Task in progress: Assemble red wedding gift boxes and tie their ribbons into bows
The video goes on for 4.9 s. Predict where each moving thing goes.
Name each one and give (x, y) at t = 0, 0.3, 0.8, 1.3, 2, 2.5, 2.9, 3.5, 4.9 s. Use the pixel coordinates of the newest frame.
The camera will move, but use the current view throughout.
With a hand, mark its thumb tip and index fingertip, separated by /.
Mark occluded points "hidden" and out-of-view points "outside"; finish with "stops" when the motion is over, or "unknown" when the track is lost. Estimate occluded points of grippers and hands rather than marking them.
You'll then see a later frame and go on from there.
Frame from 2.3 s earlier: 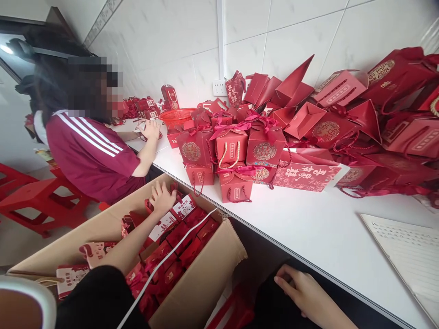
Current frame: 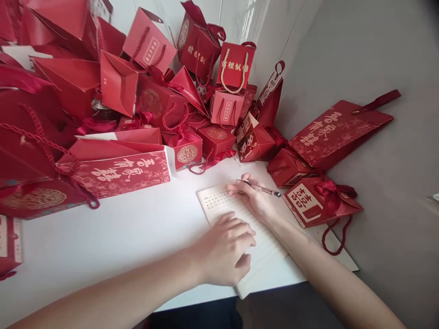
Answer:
black and clear pen: (259, 188) (268, 192) (263, 185) (264, 184) (255, 201) (255, 201) (255, 201) hidden hidden
red floral tapered gift box with ribbon loop: (334, 134) (334, 134) (334, 134) (334, 134) (334, 134) (320, 135) (274, 108) (209, 184) (210, 209)
left hand: (250, 256)/(255, 250) (250, 256)/(254, 252) (250, 257)/(252, 253) (250, 258)/(252, 253) (235, 223)/(235, 237) (219, 202)/(209, 215) (207, 186)/(209, 174) (190, 165)/(184, 153) (205, 176)/(231, 158)
right hand: (239, 179)/(245, 180) (240, 176)/(243, 186) (234, 189)/(244, 197) (236, 191)/(244, 197) (264, 176)/(258, 164) (350, 116)/(374, 100) (306, 103)/(306, 76) (230, 163)/(234, 155) (227, 181)/(217, 177)

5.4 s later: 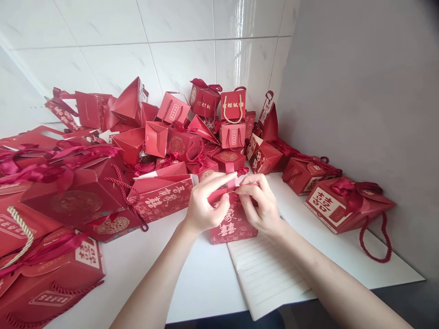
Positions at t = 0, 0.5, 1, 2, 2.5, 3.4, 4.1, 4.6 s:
left hand: (225, 192)/(238, 175) (229, 192)/(239, 176) (231, 192)/(226, 175) (231, 192)/(229, 189) (233, 191)/(231, 194) stops

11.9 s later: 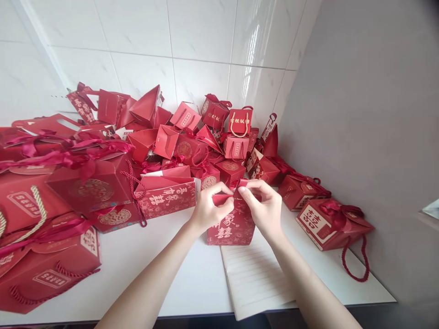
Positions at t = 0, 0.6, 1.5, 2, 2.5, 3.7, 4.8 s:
red double-happiness box with bow and rope handle: (333, 224) (333, 224) (333, 224) (333, 224) (333, 224) (333, 224) (320, 237)
left hand: (231, 198)/(231, 201) (233, 198)/(233, 198) (232, 197)/(244, 185) (232, 197)/(243, 192) stops
right hand: (240, 188)/(241, 191) (238, 181)/(238, 187) (243, 198)/(239, 192) (243, 199)/(239, 191) (241, 199)/(241, 190) (245, 197)/(244, 197) (332, 245)/(357, 226)

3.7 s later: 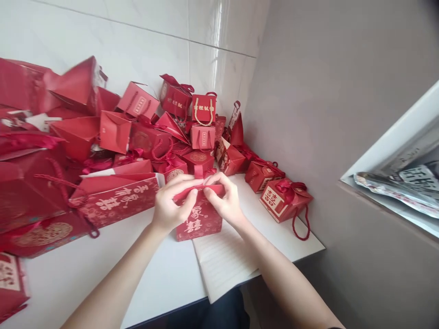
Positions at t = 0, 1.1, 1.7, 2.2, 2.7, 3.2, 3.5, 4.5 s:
red double-happiness box with bow and rope handle: (285, 199) (276, 215) (287, 208) (283, 209) (272, 190) (270, 187) stops
right hand: (207, 188)/(207, 189) (284, 219)/(302, 199) (307, 208)/(293, 196) (278, 213)/(306, 203) (267, 196)/(286, 184) (266, 189)/(283, 179) (266, 190)/(282, 179) (268, 194)/(292, 178)

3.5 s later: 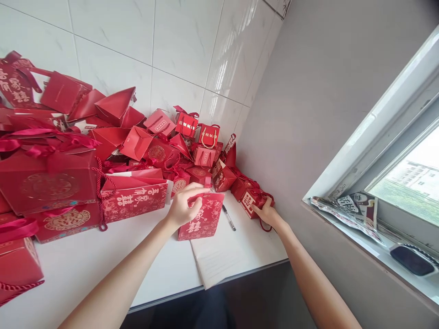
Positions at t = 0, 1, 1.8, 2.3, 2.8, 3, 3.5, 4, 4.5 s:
right hand: (253, 206)/(265, 199) (254, 209)/(272, 197) (214, 196)/(212, 202) stops

